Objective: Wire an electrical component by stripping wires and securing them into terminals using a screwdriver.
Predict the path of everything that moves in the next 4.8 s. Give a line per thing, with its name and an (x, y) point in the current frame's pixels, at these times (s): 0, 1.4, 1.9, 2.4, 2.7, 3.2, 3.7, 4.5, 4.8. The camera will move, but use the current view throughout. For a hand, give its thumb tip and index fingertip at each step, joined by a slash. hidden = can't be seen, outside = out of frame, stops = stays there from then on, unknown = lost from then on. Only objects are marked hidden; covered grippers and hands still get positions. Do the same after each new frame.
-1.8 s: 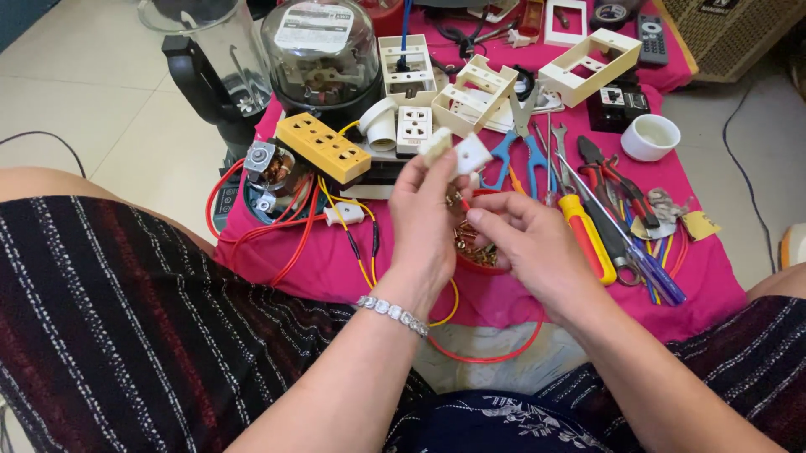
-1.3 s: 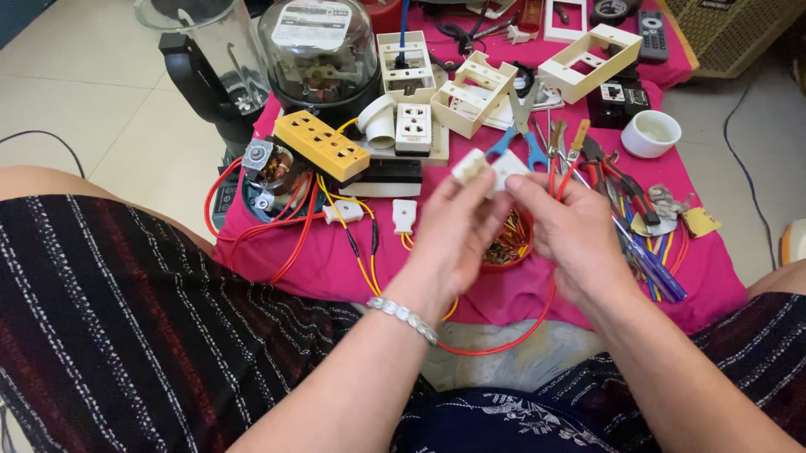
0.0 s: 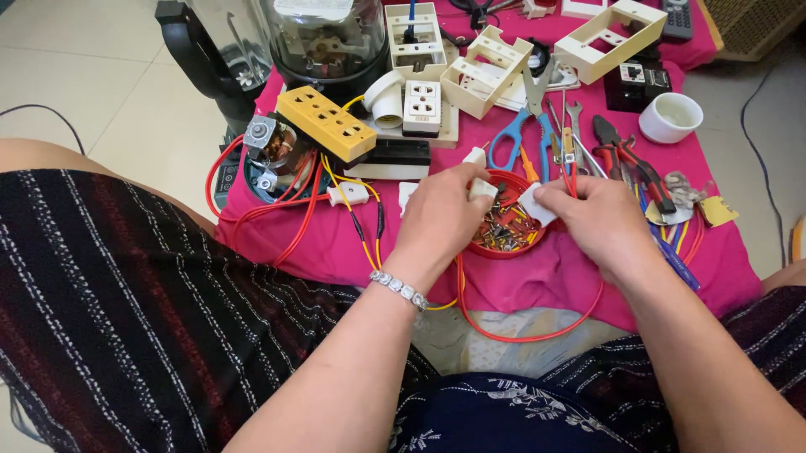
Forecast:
white plug casing half (base): (482, 191) (482, 217) (488, 211) (498, 177) (503, 177) (503, 171) stops
white plug casing half (cover): (536, 204) (522, 212) stops
red wire with brass plug prongs: (535, 338) (515, 339) (516, 340) (513, 343) (511, 344) stops
left hand: (486, 202)/(490, 181) (477, 204)/(478, 186) (480, 214)/(477, 194) (487, 168)/(482, 161) (500, 170)/(489, 156) stops
right hand: (540, 197)/(542, 199) (529, 185)/(531, 186) (526, 189)/(529, 189) (520, 187)/(522, 192) (515, 191)/(518, 196) (516, 190)/(521, 195) (514, 191)/(520, 196) (514, 204)/(523, 201) (514, 201)/(523, 199)

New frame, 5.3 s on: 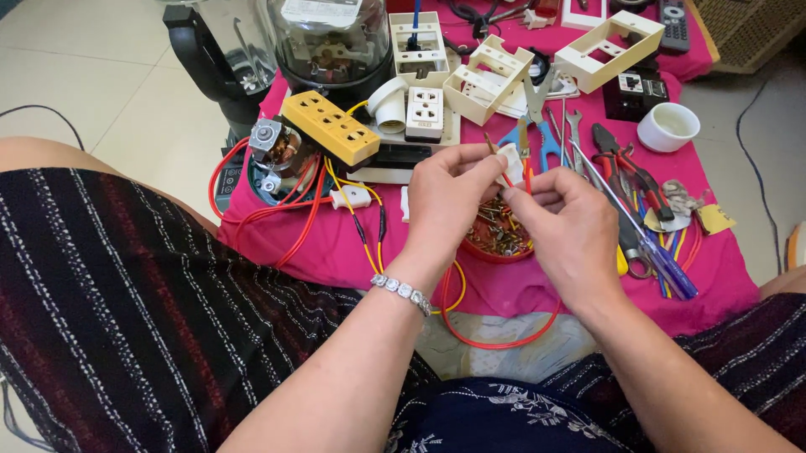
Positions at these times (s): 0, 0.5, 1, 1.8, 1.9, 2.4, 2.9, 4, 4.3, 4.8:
white plug casing half (base): (510, 165) (509, 162) (515, 161) (530, 157) (533, 156) (519, 162) (496, 169) (509, 166) (508, 166) (503, 171)
left hand: (503, 162)/(495, 153) (497, 155)/(490, 153) (509, 153)/(499, 149) (520, 155)/(526, 134) (524, 157)/(526, 138) (518, 166)/(509, 148) (499, 173)/(489, 154) (518, 177)/(504, 153) (520, 179)/(505, 156) (515, 189)/(505, 168)
right hand: (512, 198)/(521, 193) (515, 181)/(520, 174) (519, 183)/(521, 176) (524, 180)/(536, 179) (527, 181)/(538, 181) (517, 187)/(517, 182) (521, 183)/(518, 180) (527, 184)/(524, 182) (528, 187)/(529, 185) (516, 191)/(522, 195)

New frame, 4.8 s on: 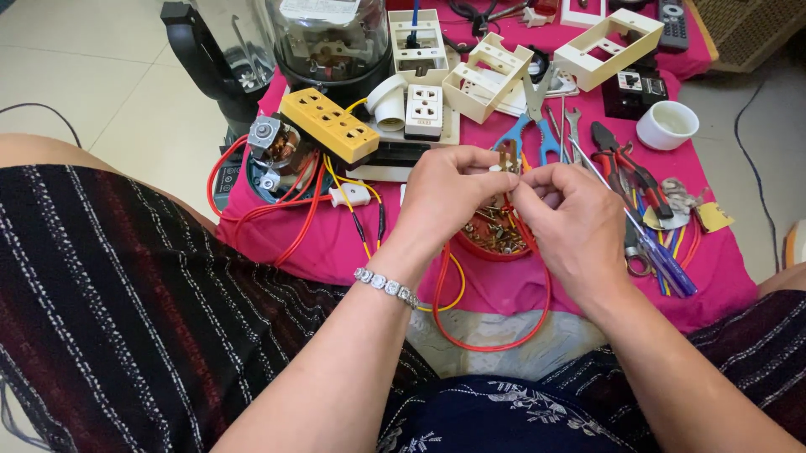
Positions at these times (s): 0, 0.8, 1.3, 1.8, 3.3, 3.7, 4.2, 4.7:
white plug casing half (base): (501, 169) (503, 170) (495, 167) (489, 162) (475, 159) (478, 160) (483, 160) (486, 159)
white plug casing half (cover): hidden hidden hidden hidden (541, 203) (549, 167) hidden hidden
red wire with brass plug prongs: (496, 349) (496, 349) (504, 345) (506, 331) (497, 335) stops
left hand: (513, 187)/(503, 166) (512, 167)/(505, 165) (499, 151)/(487, 152) (483, 140)/(478, 148) (475, 145)/(460, 147) (477, 145)/(463, 147) (484, 145)/(471, 145) (486, 145)/(479, 145)
right hand: (514, 189)/(520, 193) (509, 190)/(521, 187) (510, 185)/(502, 192) (506, 191)/(498, 184) (532, 215)/(540, 194) (559, 159)/(538, 141) (509, 190)/(509, 197) (500, 205)/(496, 205)

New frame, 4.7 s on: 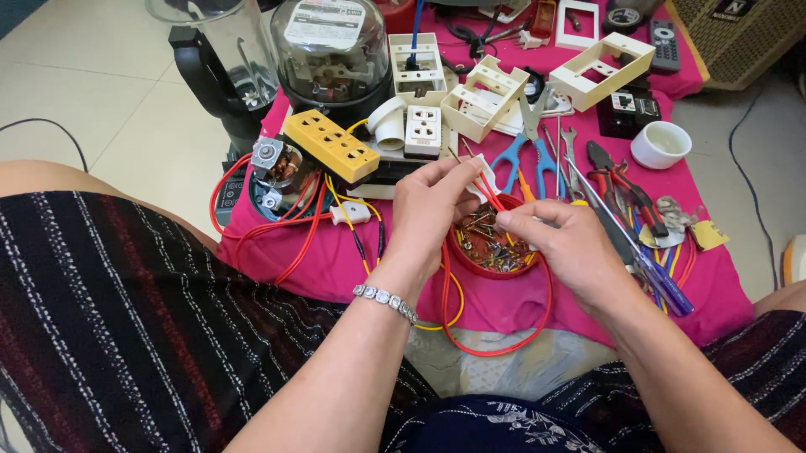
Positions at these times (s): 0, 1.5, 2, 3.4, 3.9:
white plug casing half (base): (481, 177) (506, 193) (506, 193) (507, 179) (498, 187)
white plug casing half (cover): hidden (536, 237) (536, 239) (536, 231) (551, 187)
left hand: (481, 164)/(475, 163) (509, 187)/(503, 188) (502, 188)/(502, 187) (514, 187)/(500, 182) (497, 186)/(492, 185)
right hand: (496, 222)/(492, 222) (502, 206)/(505, 222) (500, 205)/(503, 222) (511, 201)/(509, 216) (555, 201)/(544, 173)

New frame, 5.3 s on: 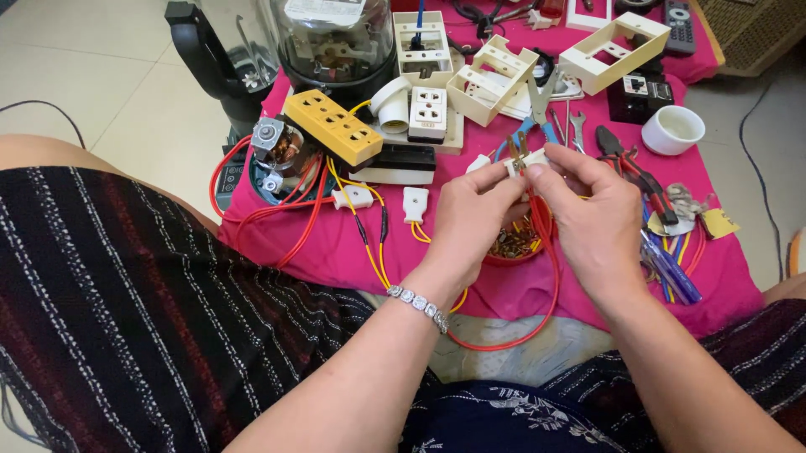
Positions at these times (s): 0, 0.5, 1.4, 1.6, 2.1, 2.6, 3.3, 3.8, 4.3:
left hand: (525, 180)/(520, 164) (530, 188)/(524, 157) (521, 199)/(518, 159) (531, 195)/(524, 156) (541, 191)/(523, 157) (543, 191)/(518, 153) (536, 186)/(521, 151) (533, 189)/(527, 163) (530, 185)/(525, 143)
right hand: (527, 174)/(548, 151) (526, 172)/(548, 147) (526, 171)/(548, 147) (525, 170)/(545, 148) (516, 171)/(537, 149) (540, 160)/(538, 143) (519, 172)/(539, 145) (514, 175)/(535, 153) (534, 161)/(545, 140)

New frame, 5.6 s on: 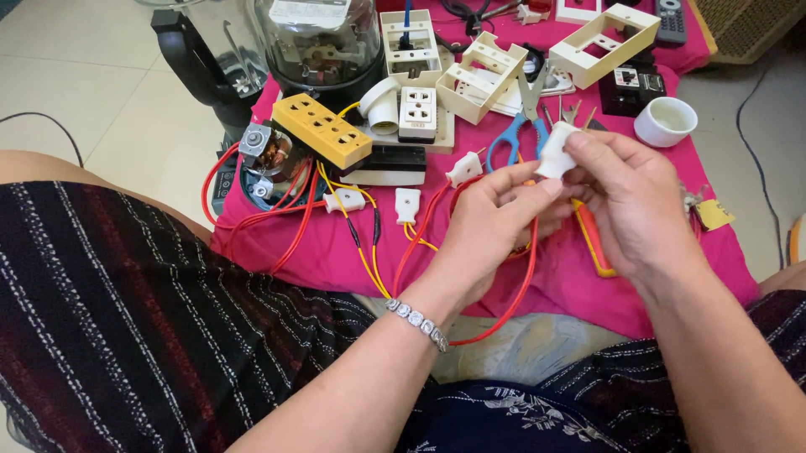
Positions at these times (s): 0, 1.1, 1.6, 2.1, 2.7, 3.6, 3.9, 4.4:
white plug casing half (base): (558, 154) (541, 170) (533, 167) (532, 171) (538, 172) (450, 149) (458, 160) (458, 159)
white plug casing half (cover): (555, 148) (541, 165) (533, 164) (532, 167) (538, 167) (450, 145) (458, 156) (458, 156)
red wire with brass plug prongs: (491, 330) (360, 263) (359, 262) (356, 265) (329, 227) (324, 246) (334, 257) (333, 251)
left hand: (548, 186)/(546, 170) (517, 184)/(527, 187) (512, 182)/(519, 180) (512, 183)/(520, 195) (528, 201)/(511, 154) (454, 164)/(437, 152) (462, 174)/(445, 160) (462, 172)/(446, 161)
right hand: (583, 141)/(568, 142) (585, 143)/(574, 142) (561, 153)/(544, 155) (558, 155)/(543, 164) (570, 158)/(550, 146) (534, 209)/(522, 198) (503, 217)/(478, 210) (500, 227)/(476, 226)

